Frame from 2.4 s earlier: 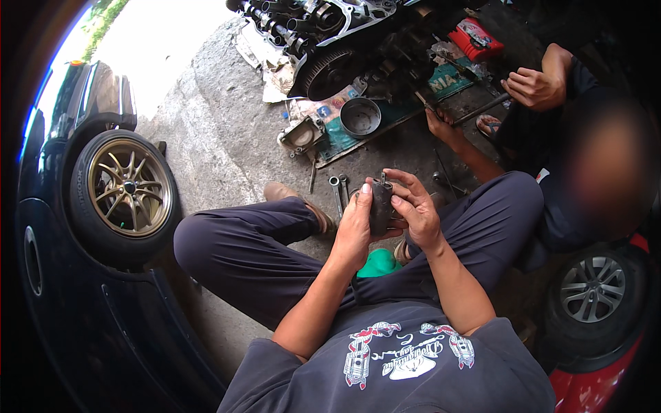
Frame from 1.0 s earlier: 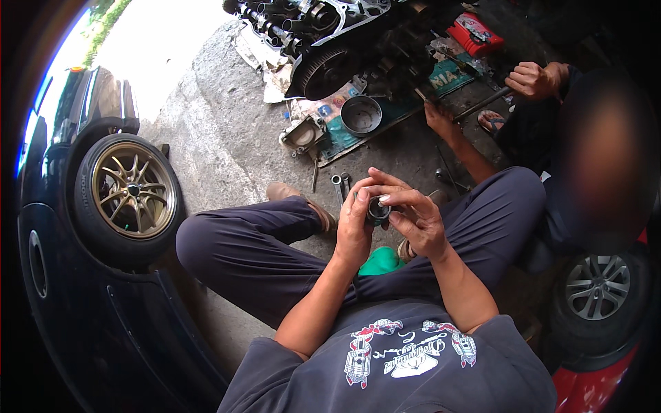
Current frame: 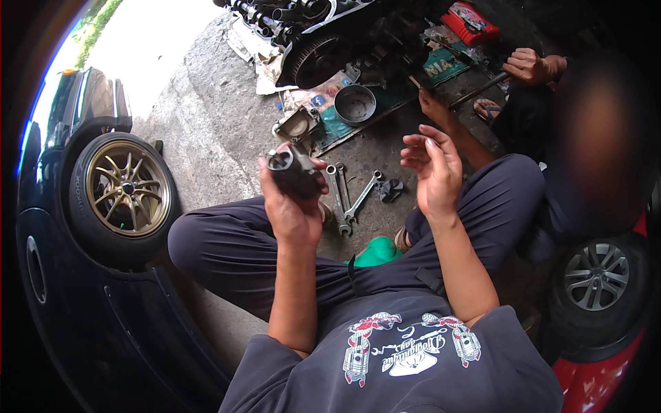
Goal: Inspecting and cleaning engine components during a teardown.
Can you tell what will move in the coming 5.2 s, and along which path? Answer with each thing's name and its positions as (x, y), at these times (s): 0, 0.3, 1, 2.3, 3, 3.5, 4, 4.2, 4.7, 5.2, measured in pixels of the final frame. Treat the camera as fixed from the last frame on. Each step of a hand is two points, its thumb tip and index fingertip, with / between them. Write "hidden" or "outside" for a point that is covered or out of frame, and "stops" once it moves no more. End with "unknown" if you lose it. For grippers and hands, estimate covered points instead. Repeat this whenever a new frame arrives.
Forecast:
dark metal cylindrical engine part: (295, 172) (282, 135) (324, 140) (337, 154) (342, 152) (352, 154) (359, 149) (361, 150) (351, 151) (348, 153)
left hand: (258, 161)/(293, 142) (231, 134)/(289, 109) (293, 129)/(320, 120) (312, 127)/(338, 134) (314, 126)/(345, 131) (328, 130)/(349, 135) (335, 132)/(355, 137) (333, 132)/(358, 137) (321, 128)/(351, 136) (317, 129)/(347, 135)
right hand: (423, 144)/(415, 132) (320, 184)/(315, 185) (354, 202)/(359, 198) (430, 238)/(430, 231) (452, 205)/(457, 196) (446, 209)/(451, 201) (445, 205)/(446, 196) (443, 205)/(442, 198) (443, 203)/(441, 198) (436, 205)/(431, 206)

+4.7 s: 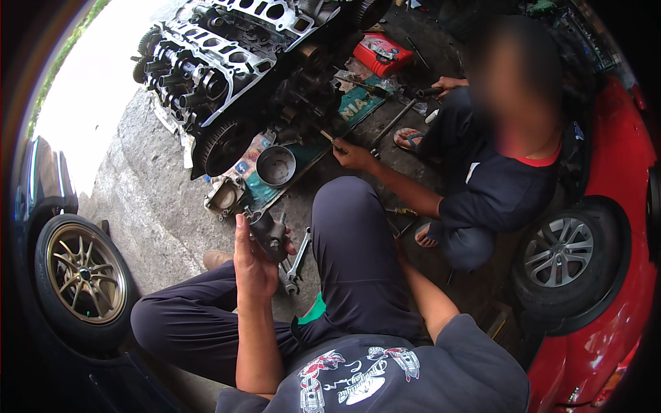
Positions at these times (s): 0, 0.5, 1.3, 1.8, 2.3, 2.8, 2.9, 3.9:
dark metal cylindrical engine part: (268, 233) (266, 236) (257, 238) (260, 231) (263, 235) (272, 230) (273, 233) (284, 351)
T-handle socket wrench: (388, 219) (388, 219) (388, 219) (388, 219) (388, 219) (387, 196) (384, 197) (382, 377)
left hand: (236, 218)/(265, 218) (233, 220)/(262, 218) (226, 231)/(251, 218) (229, 226)/(255, 213) (233, 227)/(258, 215) (269, 227)/(264, 209) (273, 229)/(266, 210) (304, 379)/(309, 337)
right hand: (380, 241)/(378, 236) (373, 245)/(369, 246) (372, 236)/(372, 237) (390, 224)/(392, 221) (374, 211)/(378, 207) (379, 209)/(377, 201) (383, 212)/(380, 203) (426, 338)/(405, 331)

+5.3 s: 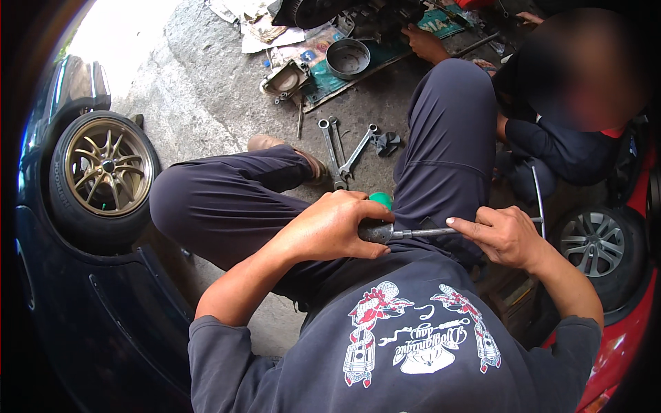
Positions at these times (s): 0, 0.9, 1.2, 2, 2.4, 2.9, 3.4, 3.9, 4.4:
dark metal cylindrical engine part: (374, 231) (376, 228) (370, 229) (364, 229) (358, 234) (352, 236) (353, 235) (357, 232) (355, 175)
T-handle socket wrench: (465, 228) (459, 223) (472, 229) (449, 219) (440, 228) (432, 225) (432, 224) (442, 222) (530, 115)
left hand: (381, 251)/(387, 217) (389, 246)/(383, 220) (385, 243)/(389, 222) (374, 239)/(375, 223) (366, 242)/(358, 224) (360, 245)/(354, 229) (359, 243)/(354, 228) (369, 241)/(361, 221) (385, 195)/(359, 169)
right hand: (472, 234)/(454, 220) (444, 236)/(423, 222) (439, 239)/(434, 227) (515, 199)/(506, 214) (499, 203)/(490, 218) (490, 198)/(485, 215) (490, 198)/(486, 215) (500, 198)/(492, 214) (567, 177)/(553, 170)

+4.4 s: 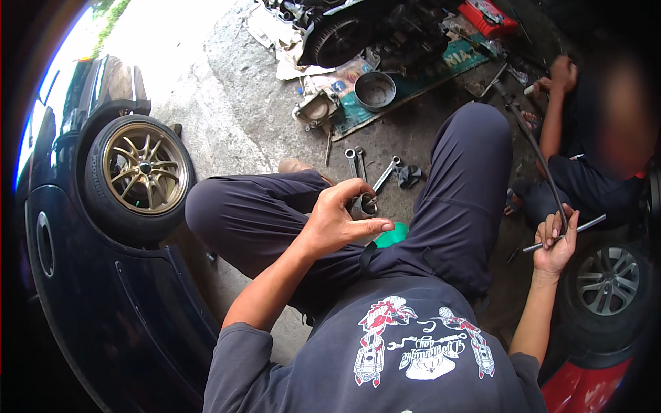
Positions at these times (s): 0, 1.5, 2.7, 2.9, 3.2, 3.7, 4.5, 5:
dark metal cylindrical engine part: (364, 209) (368, 165) (336, 179) (340, 172) (341, 174) (364, 166) (373, 178) (366, 179)
left hand: (388, 229)/(369, 203) (357, 153)/(363, 139) (315, 161)/(348, 139) (320, 159)/(350, 136) (326, 163)/(351, 137) (360, 177)/(363, 136) (378, 214)/(364, 138) (368, 211)/(373, 146)
right hand: (575, 215)/(561, 207) (477, 216)/(471, 216) (372, 185)/(370, 176) (374, 180)/(373, 171) (375, 181)/(372, 174) (397, 165)/(392, 155) (409, 176)/(402, 165) (404, 189)/(404, 177)

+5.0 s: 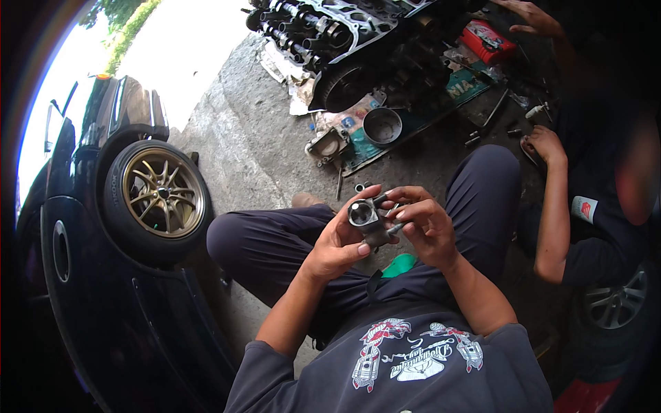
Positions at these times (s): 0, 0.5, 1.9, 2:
left hand: (370, 249)/(376, 189) (370, 243)/(375, 189) (378, 233)/(374, 197) (379, 231)/(374, 196)
right hand: (403, 228)/(402, 217) (403, 221)/(398, 211) (395, 209)/(384, 201) (394, 209)/(384, 200)

